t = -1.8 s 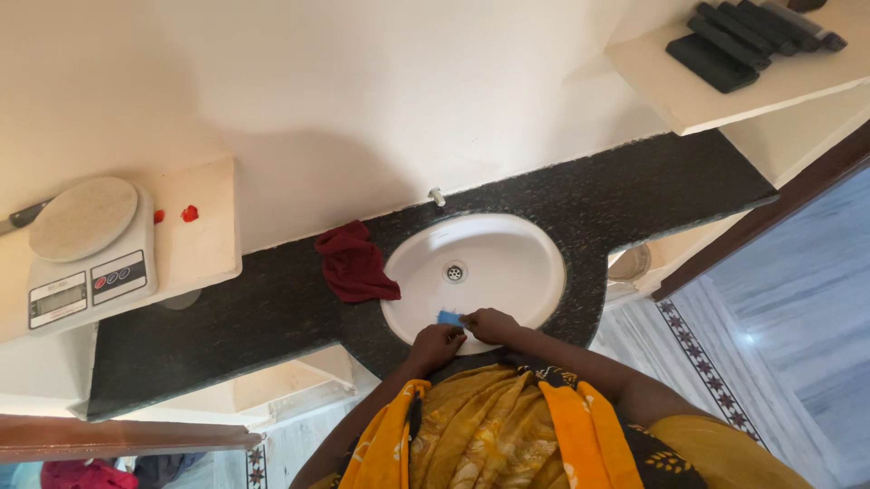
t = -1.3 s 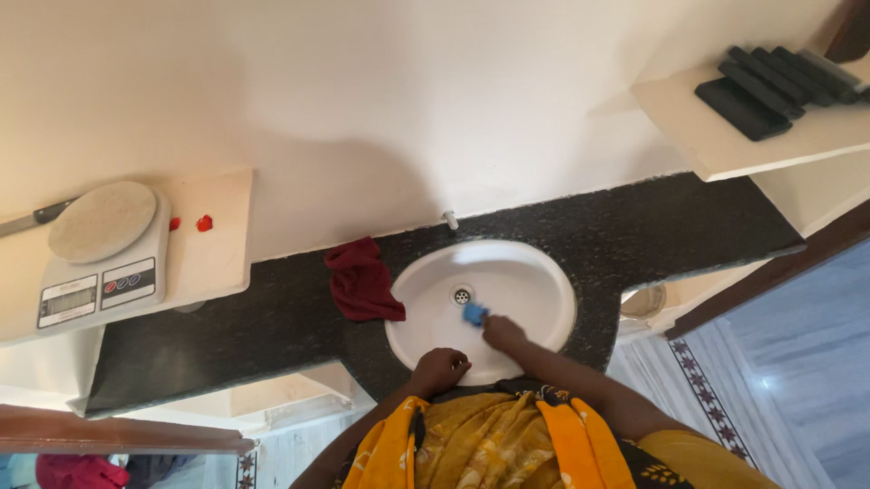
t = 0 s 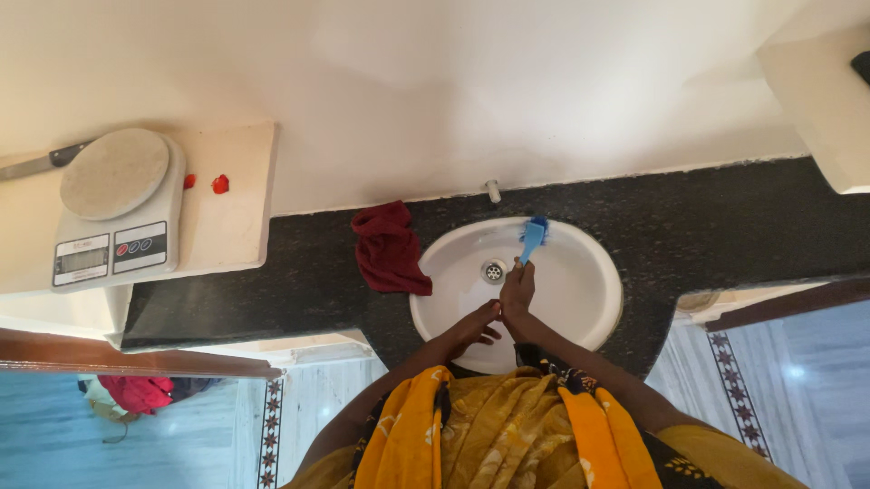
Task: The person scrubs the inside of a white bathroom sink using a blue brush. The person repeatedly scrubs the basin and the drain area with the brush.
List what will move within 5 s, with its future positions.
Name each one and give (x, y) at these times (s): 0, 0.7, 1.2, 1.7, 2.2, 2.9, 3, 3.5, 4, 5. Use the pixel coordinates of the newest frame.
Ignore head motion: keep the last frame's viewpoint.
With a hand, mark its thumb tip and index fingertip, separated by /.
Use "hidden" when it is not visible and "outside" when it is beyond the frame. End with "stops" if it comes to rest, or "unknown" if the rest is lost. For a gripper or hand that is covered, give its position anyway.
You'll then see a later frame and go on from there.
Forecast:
blue scrub brush: (533, 238) (521, 231) (459, 250) (510, 241) (543, 245) (560, 239) (569, 243) (491, 316) (494, 301) (484, 281)
left hand: (495, 304)/(501, 306) (496, 294)/(506, 293) (491, 301)/(485, 297) (488, 300)/(492, 311) (494, 304)/(499, 316) (504, 323)/(500, 321) (504, 337)/(501, 330) (483, 354)/(480, 334) (480, 350)/(476, 343) (481, 346)/(476, 346)
right hand: (521, 264)/(517, 262) (526, 259)/(519, 254) (477, 274)/(471, 271) (507, 272)/(501, 271) (530, 270)/(525, 274) (561, 263)/(574, 245) (577, 269)/(583, 250) (504, 319)/(505, 315) (508, 309)/(506, 305) (494, 292)/(490, 278)

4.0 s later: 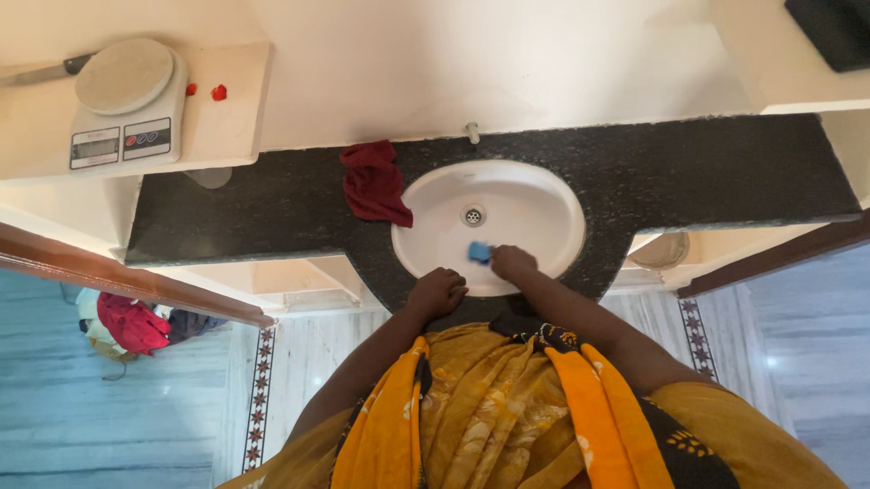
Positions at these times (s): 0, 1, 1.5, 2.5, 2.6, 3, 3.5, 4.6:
blue scrub brush: (481, 253) (472, 235) (493, 256) (528, 254) (486, 274) (514, 251) (453, 228) (465, 180)
left hand: (465, 291)/(461, 286) (466, 288)/(461, 290) (462, 285)/(458, 278) (448, 311)/(440, 293) (448, 306)/(441, 289) (447, 304)/(440, 289) (457, 304)/(452, 286) (467, 223)/(473, 231)
right hand: (494, 259)/(493, 257) (481, 245)/(479, 233) (508, 262)/(500, 255) (539, 271)/(536, 267) (506, 285)/(502, 277) (528, 263)/(526, 260) (462, 240)/(457, 227) (466, 212)/(465, 210)

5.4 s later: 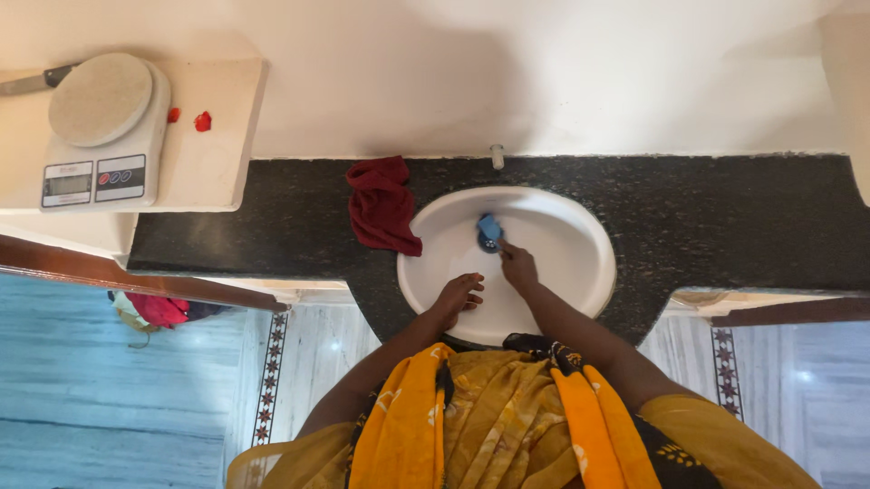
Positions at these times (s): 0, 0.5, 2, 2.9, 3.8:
blue scrub brush: (491, 231) (473, 256) (546, 246) (530, 261) (512, 240)
left hand: (477, 276)/(483, 280) (480, 276)/(487, 286) (494, 289)/(491, 288) (461, 316)/(458, 312) (467, 317)/(459, 312)
right hand: (497, 250)/(494, 238) (491, 268)/(490, 256) (558, 271)/(552, 256) (526, 275)/(537, 273) (518, 253)/(518, 241)

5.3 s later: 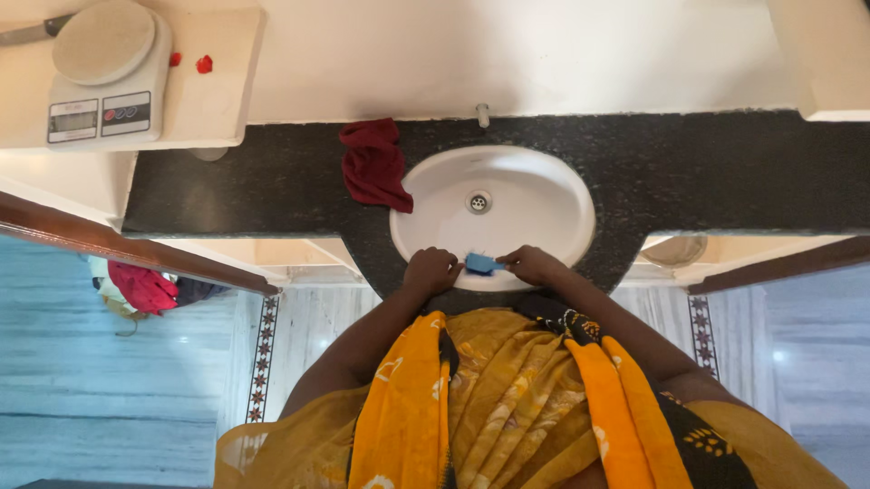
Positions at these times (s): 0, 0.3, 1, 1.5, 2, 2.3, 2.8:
blue scrub brush: (483, 264) (488, 251) (513, 201) (440, 197) (479, 254) (517, 229) (468, 255)
right hand: (508, 269)/(499, 261) (508, 259)/(502, 251) (518, 225)/(515, 213) (462, 208)/(452, 196) (514, 255)/(502, 248) (526, 246)/(525, 244) (494, 261)/(490, 253)

